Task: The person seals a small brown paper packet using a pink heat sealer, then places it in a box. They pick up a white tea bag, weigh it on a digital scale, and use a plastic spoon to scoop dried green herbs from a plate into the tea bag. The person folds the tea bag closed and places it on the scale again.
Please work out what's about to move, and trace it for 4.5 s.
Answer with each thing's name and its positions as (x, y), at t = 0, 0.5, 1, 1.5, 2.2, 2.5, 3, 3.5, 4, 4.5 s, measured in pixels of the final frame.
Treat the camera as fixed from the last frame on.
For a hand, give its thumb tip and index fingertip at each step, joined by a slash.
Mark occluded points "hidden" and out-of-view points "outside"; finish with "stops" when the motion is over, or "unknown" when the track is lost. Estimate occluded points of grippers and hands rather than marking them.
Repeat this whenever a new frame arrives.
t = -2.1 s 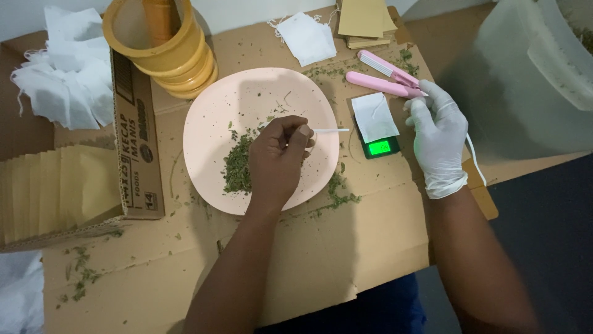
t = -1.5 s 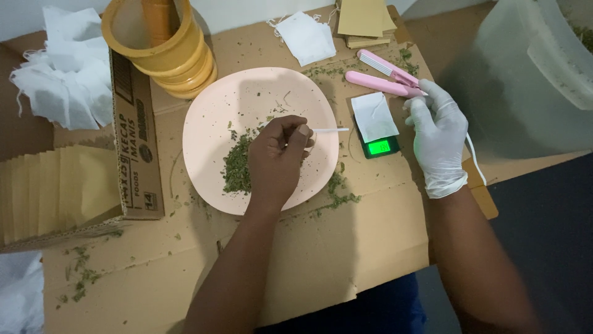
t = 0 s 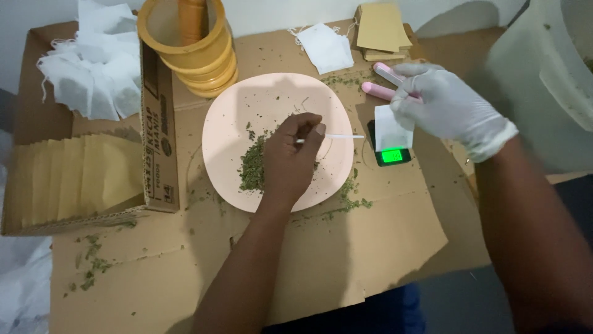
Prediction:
white tea bag with herbs: (393, 127) (290, 121) (233, 131) (239, 138) (247, 131) (246, 135) (253, 139) (261, 141) (270, 129) (277, 132)
white plastic spoon: (327, 136) (327, 136) (306, 135) (308, 137) (316, 105) (317, 103) (310, 110) (304, 126) (309, 114) (310, 124)
left hand: (320, 130)/(322, 120) (285, 125)/(285, 117) (217, 125)/(221, 122) (216, 129)/(225, 130) (233, 127)/(235, 119) (237, 129)/(236, 124) (240, 137)/(244, 135) (247, 140)/(252, 133) (257, 149)/(243, 112) (263, 148)/(255, 131)
right hand: (399, 103)/(408, 120) (302, 99)/(296, 97) (312, 140)/(314, 128) (315, 136)/(314, 133) (312, 112)/(311, 99) (312, 110)/(310, 96) (310, 108)/(305, 102) (300, 126)/(303, 124) (310, 117)/(314, 116) (310, 129)/(311, 130)

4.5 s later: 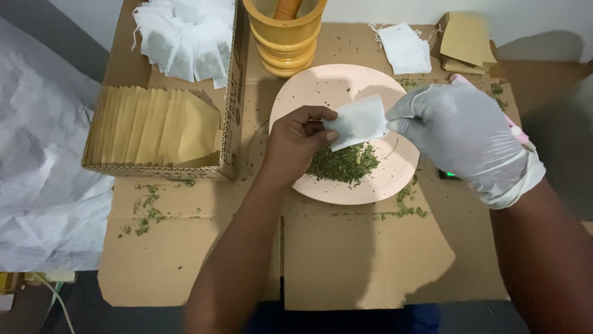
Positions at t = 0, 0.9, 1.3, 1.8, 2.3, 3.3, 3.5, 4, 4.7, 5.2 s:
white tea bag with herbs: (356, 122) (354, 121) (355, 121) (349, 117) (335, 104) (341, 108) (347, 111) (346, 118) (342, 122) (329, 117)
white plastic spoon: (387, 122) (397, 121) (398, 122) (412, 118) (422, 112) hidden hidden hidden (387, 135) (387, 135)
left hand: (336, 136)/(333, 117) (333, 135)/(332, 116) (333, 134)/(332, 116) (327, 130)/(325, 112) (320, 127)/(309, 94) (344, 129)/(341, 106) (343, 129)/(343, 109) (347, 135)/(350, 111) (349, 132)/(345, 118) (333, 124)/(330, 116)
right hand: (394, 126)/(393, 127) (407, 122)/(401, 119) (406, 124)/(398, 124) (417, 120)/(412, 121) (428, 114)/(420, 110) (365, 108)/(364, 100) (365, 105)/(367, 102) (364, 111)/(365, 108) (413, 107)/(402, 97) (495, 134)/(473, 109)

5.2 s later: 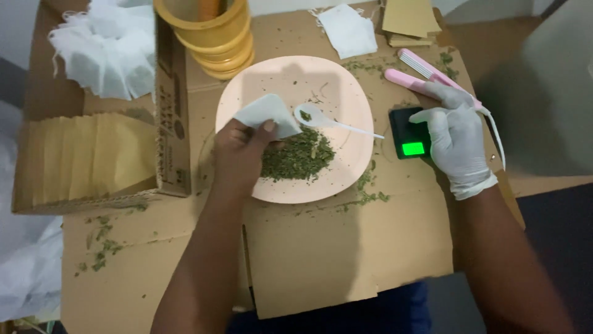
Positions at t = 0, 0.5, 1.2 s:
left hand: (273, 123)/(271, 115) (271, 125)/(269, 118) (271, 125)/(264, 135)
right hand: (433, 110)/(410, 86) (435, 112)/(409, 129) (430, 112)/(411, 127)

